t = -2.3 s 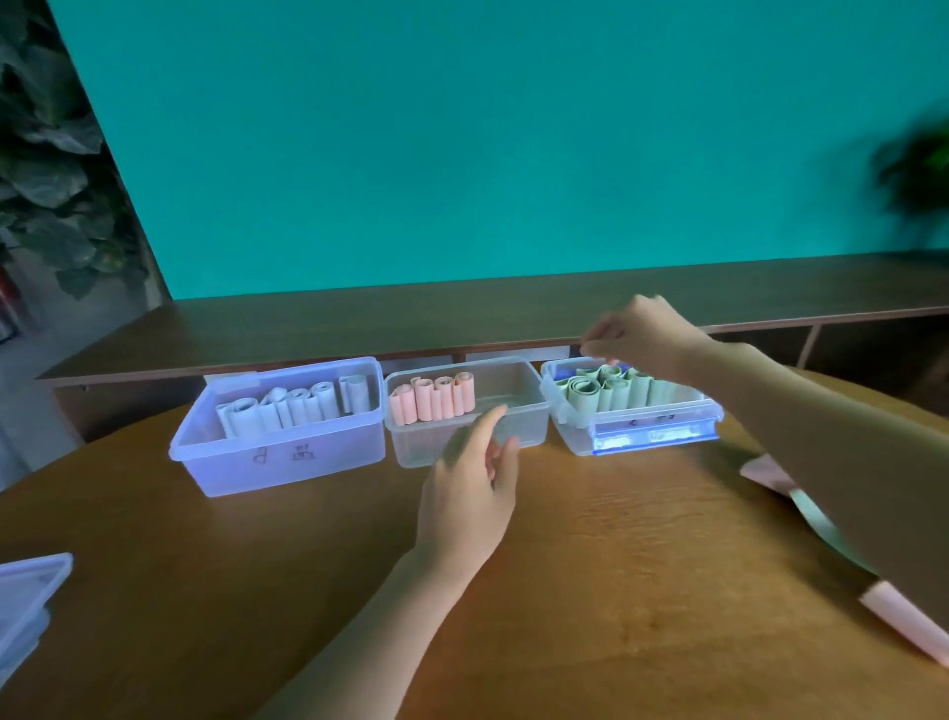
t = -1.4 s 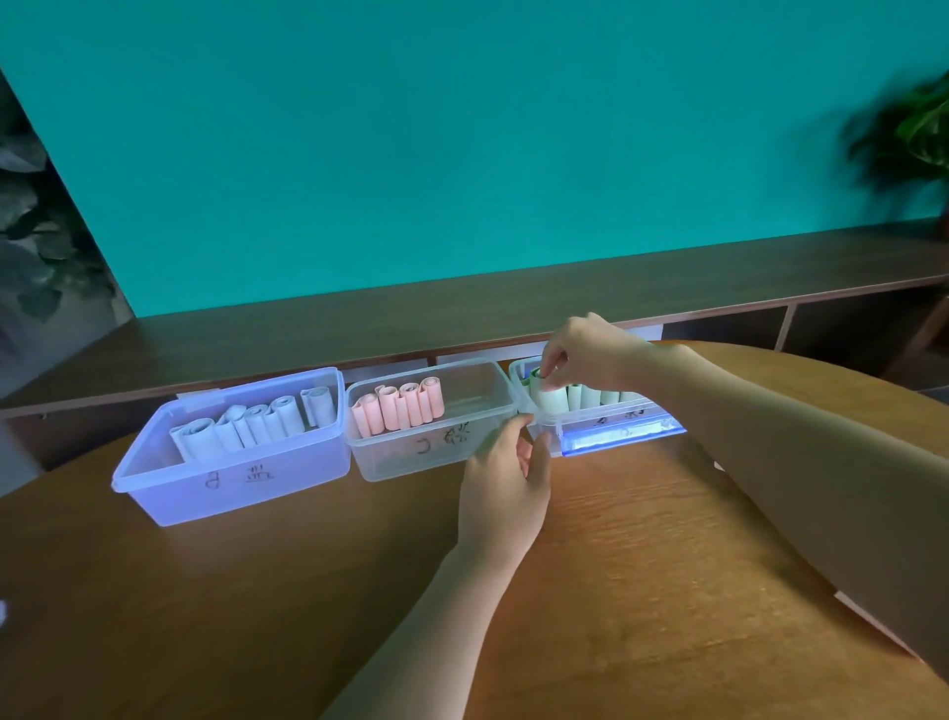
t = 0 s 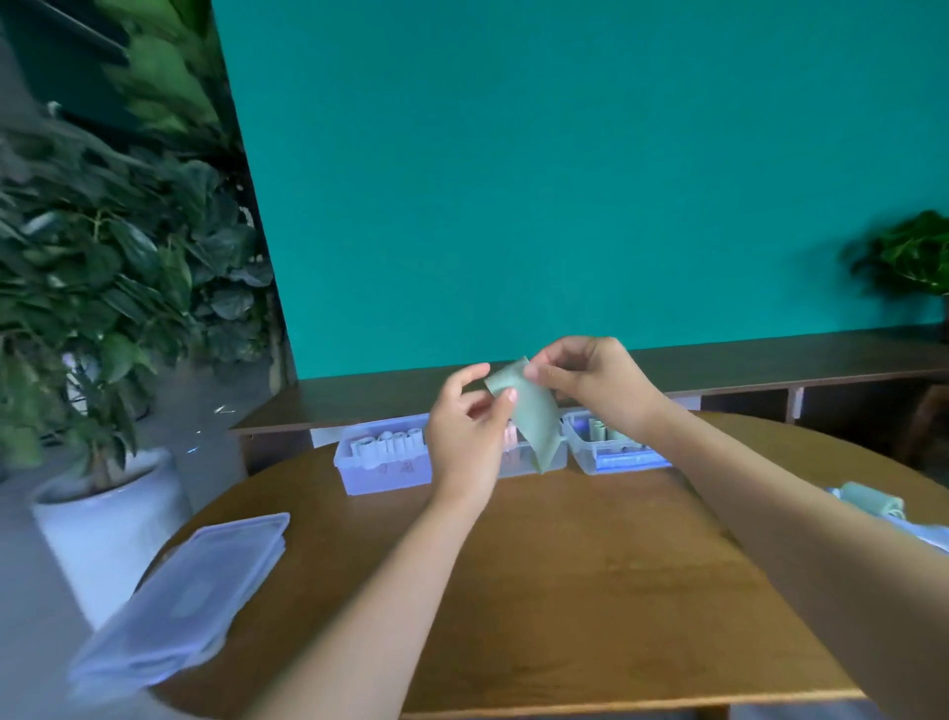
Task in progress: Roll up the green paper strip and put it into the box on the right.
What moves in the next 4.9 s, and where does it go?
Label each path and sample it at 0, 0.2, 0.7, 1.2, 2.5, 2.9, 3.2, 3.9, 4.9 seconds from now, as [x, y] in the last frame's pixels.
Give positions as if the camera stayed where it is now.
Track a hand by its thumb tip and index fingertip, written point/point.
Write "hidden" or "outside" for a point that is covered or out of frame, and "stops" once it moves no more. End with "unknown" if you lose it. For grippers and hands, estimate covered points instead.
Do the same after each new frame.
green paper strip: [531, 408] [508, 467] [468, 535] [524, 528] [445, 570] [461, 582] [458, 586] stops
left hand: [510, 392]/[489, 370] [477, 421]/[473, 408] [428, 453]/[442, 466] [443, 475]/[437, 452] [415, 457]/[412, 453] [442, 496]/[436, 488] [435, 531]/[430, 513] [466, 663]/[458, 664] [472, 664]/[475, 658]
right hand: [526, 375]/[532, 375] [504, 447]/[508, 400] [504, 488]/[501, 478] [516, 416]/[514, 426] [466, 619]/[467, 608] [476, 613]/[475, 583] [477, 664]/[474, 644] [492, 668]/[496, 669] [493, 671]/[482, 663]

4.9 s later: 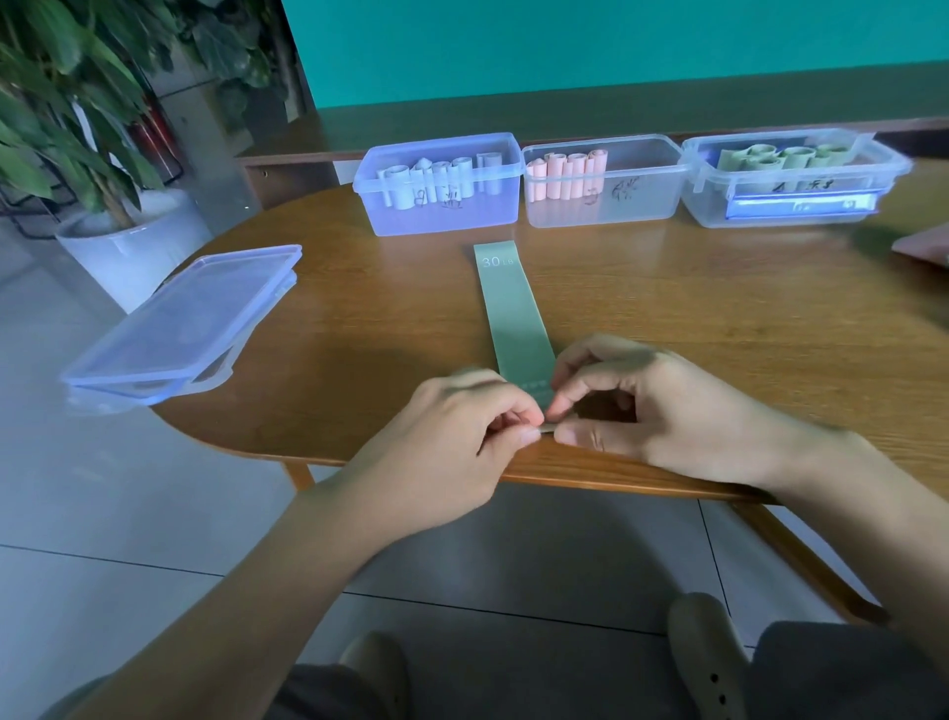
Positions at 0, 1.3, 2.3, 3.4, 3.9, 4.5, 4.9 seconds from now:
green paper strip: [516, 330] [515, 321] [512, 314] [508, 302] [506, 297] [506, 288] [505, 285]
left hand: [534, 426]/[538, 420] [525, 397]/[523, 396] [520, 386]/[521, 373] [502, 344]/[509, 327] [497, 333]/[504, 320] [499, 323]/[506, 305] [495, 313]/[503, 302]
right hand: [564, 437]/[548, 426] [560, 399]/[545, 396] [547, 378]/[528, 375] [541, 349]/[530, 346] [547, 347]/[529, 330] [542, 328]/[525, 316] [540, 313]/[524, 305]

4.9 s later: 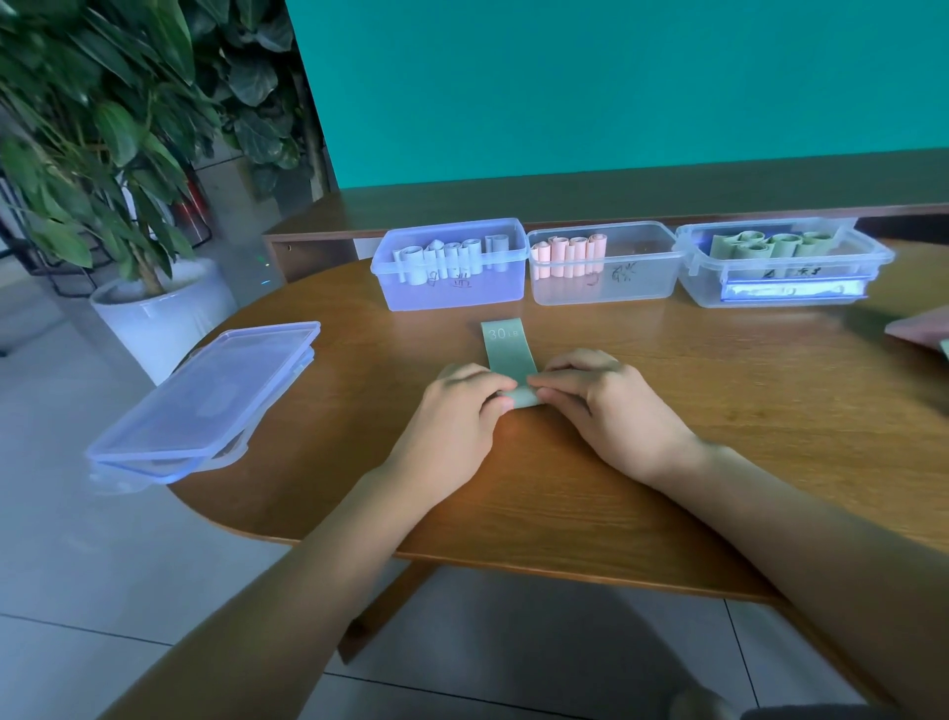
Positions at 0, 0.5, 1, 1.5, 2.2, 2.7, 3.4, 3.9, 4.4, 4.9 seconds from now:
green paper strip: [512, 367] [511, 360] [509, 354] [510, 346] [508, 337] [505, 328] [499, 313] [509, 296] [643, 305] [819, 245]
left hand: [502, 393]/[510, 382] [508, 388]/[510, 371] [506, 376]/[508, 357] [495, 351]/[503, 342] [497, 335]/[500, 323] [495, 328]/[494, 310] [501, 322]/[498, 295] [511, 301]/[511, 290] [637, 311]/[630, 288] [790, 271]/[780, 242]
right hand: [546, 394]/[531, 386] [540, 386]/[526, 377] [532, 370]/[515, 362] [533, 362]/[516, 344] [525, 339]/[506, 325] [521, 335]/[503, 313] [513, 317]/[505, 299] [522, 294]/[515, 289] [657, 295]/[658, 306] [845, 193]/[874, 259]

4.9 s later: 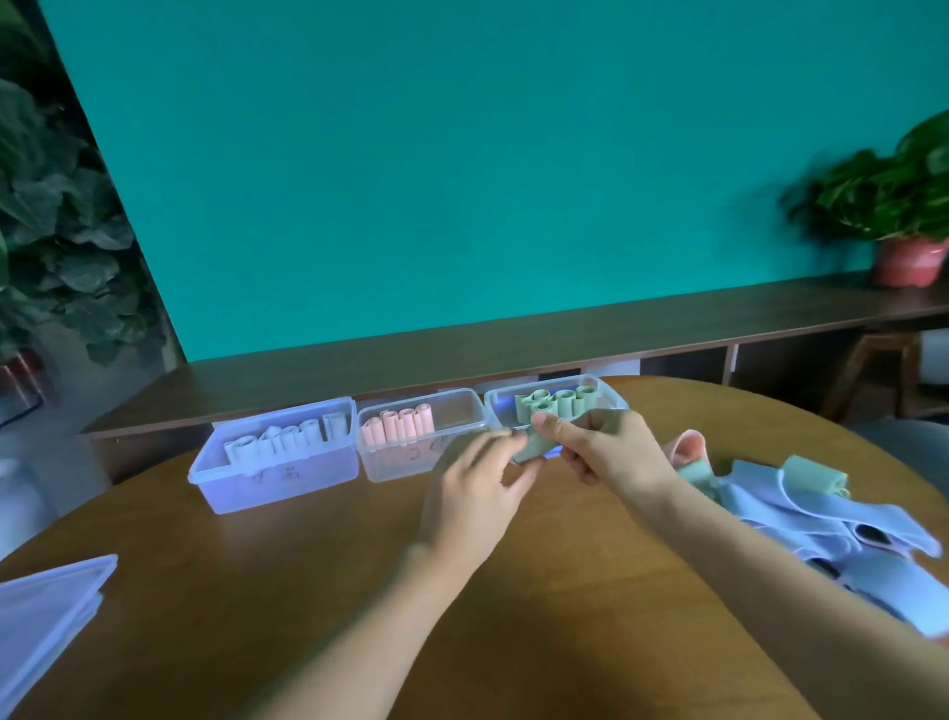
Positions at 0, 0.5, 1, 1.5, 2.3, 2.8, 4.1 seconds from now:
green paper strip: [535, 442] [530, 406] [516, 385] [508, 413] [501, 414] [503, 413] [512, 417]
left hand: [527, 459]/[514, 439] [525, 425]/[510, 407] [516, 429]/[507, 407] [520, 433]/[512, 416] [522, 435]/[511, 416] [521, 438]/[511, 415] [577, 480]/[564, 449]
right hand: [534, 411]/[568, 452] [529, 386]/[549, 406] [518, 369]/[535, 383] [494, 399]/[516, 398] [490, 400]/[503, 396] [502, 395]/[501, 394] [596, 442]/[597, 444]

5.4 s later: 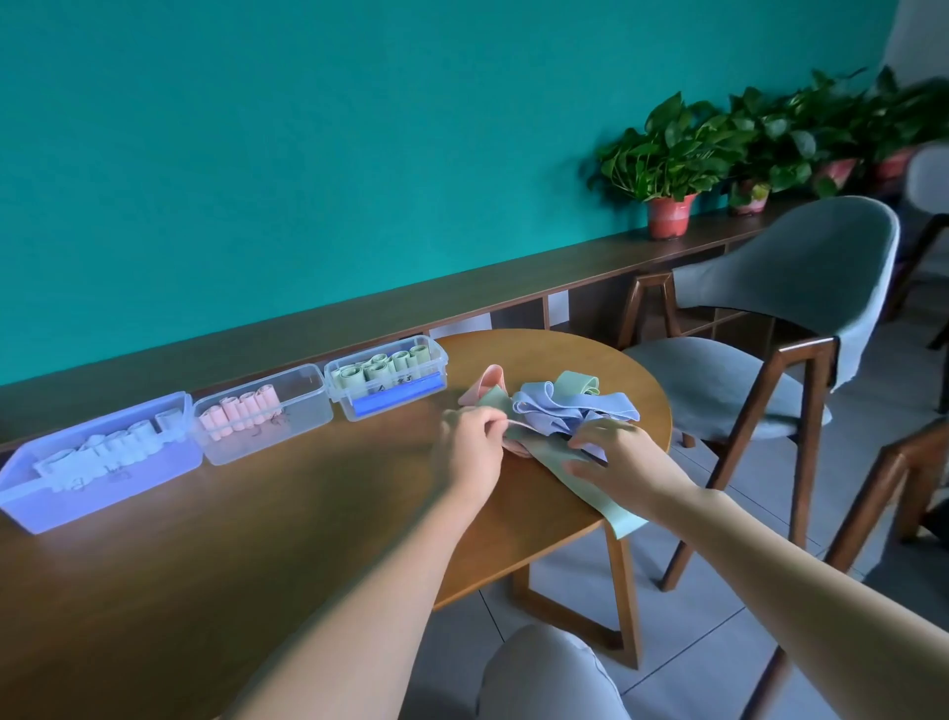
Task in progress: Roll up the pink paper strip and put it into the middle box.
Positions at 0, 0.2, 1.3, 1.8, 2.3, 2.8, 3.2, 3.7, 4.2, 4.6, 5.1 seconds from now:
pink paper strip: [513, 442] [483, 396] [121, 574] [105, 626] [168, 627] [135, 617] [166, 592] [105, 634] [112, 630] [122, 623] [122, 623]
left hand: [499, 419]/[507, 423] [444, 372]/[452, 373] [43, 511]/[78, 487] outside [45, 534]/[20, 479] [98, 516]/[91, 476] [140, 528]/[132, 495] outside/[80, 714] outside outside outside
right hand: [570, 465]/[573, 453] [542, 451]/[544, 441] [96, 487]/[121, 501] outside/[20, 578] [56, 635]/[114, 600] [157, 640]/[175, 634] [156, 616]/[172, 611] outside outside [112, 716]/[140, 715] outside

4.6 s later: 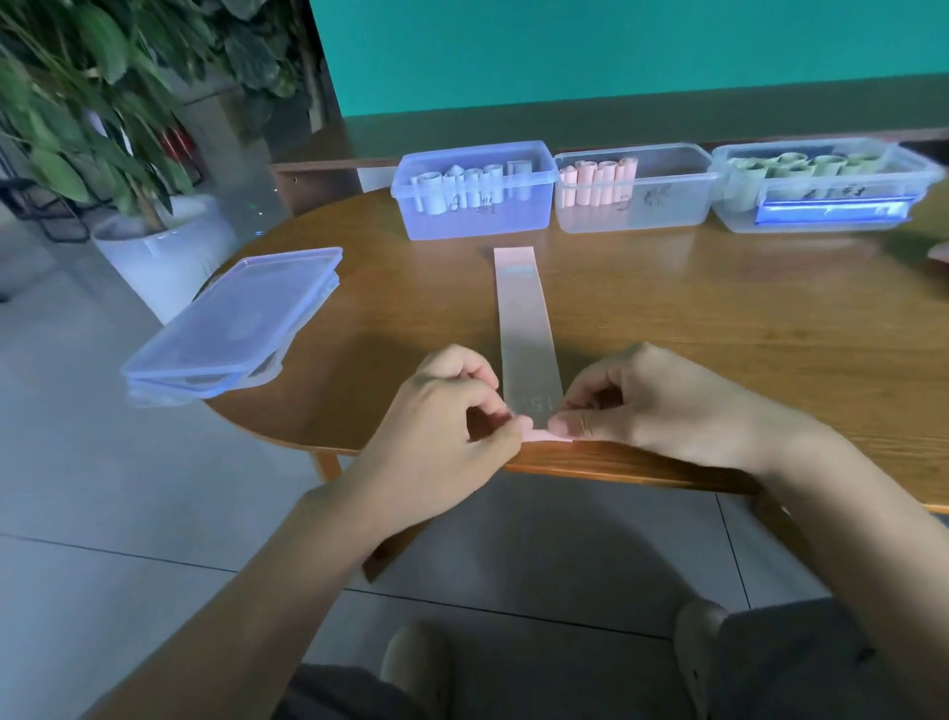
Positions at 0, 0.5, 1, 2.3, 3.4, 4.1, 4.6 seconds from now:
pink paper strip: [526, 340] [527, 340] [526, 336] [525, 329] [521, 316] [519, 306] [519, 300]
left hand: [522, 418]/[504, 425] [515, 424]/[528, 425] [526, 417]/[524, 422] [518, 409]/[528, 404] [504, 380]/[518, 364] [481, 361]/[527, 345] [512, 355]/[525, 339]
right hand: [550, 420]/[563, 432] [558, 431]/[545, 429] [555, 424]/[542, 427] [553, 399]/[541, 405] [547, 404]/[523, 371] [545, 378]/[527, 346] [544, 371]/[524, 334]

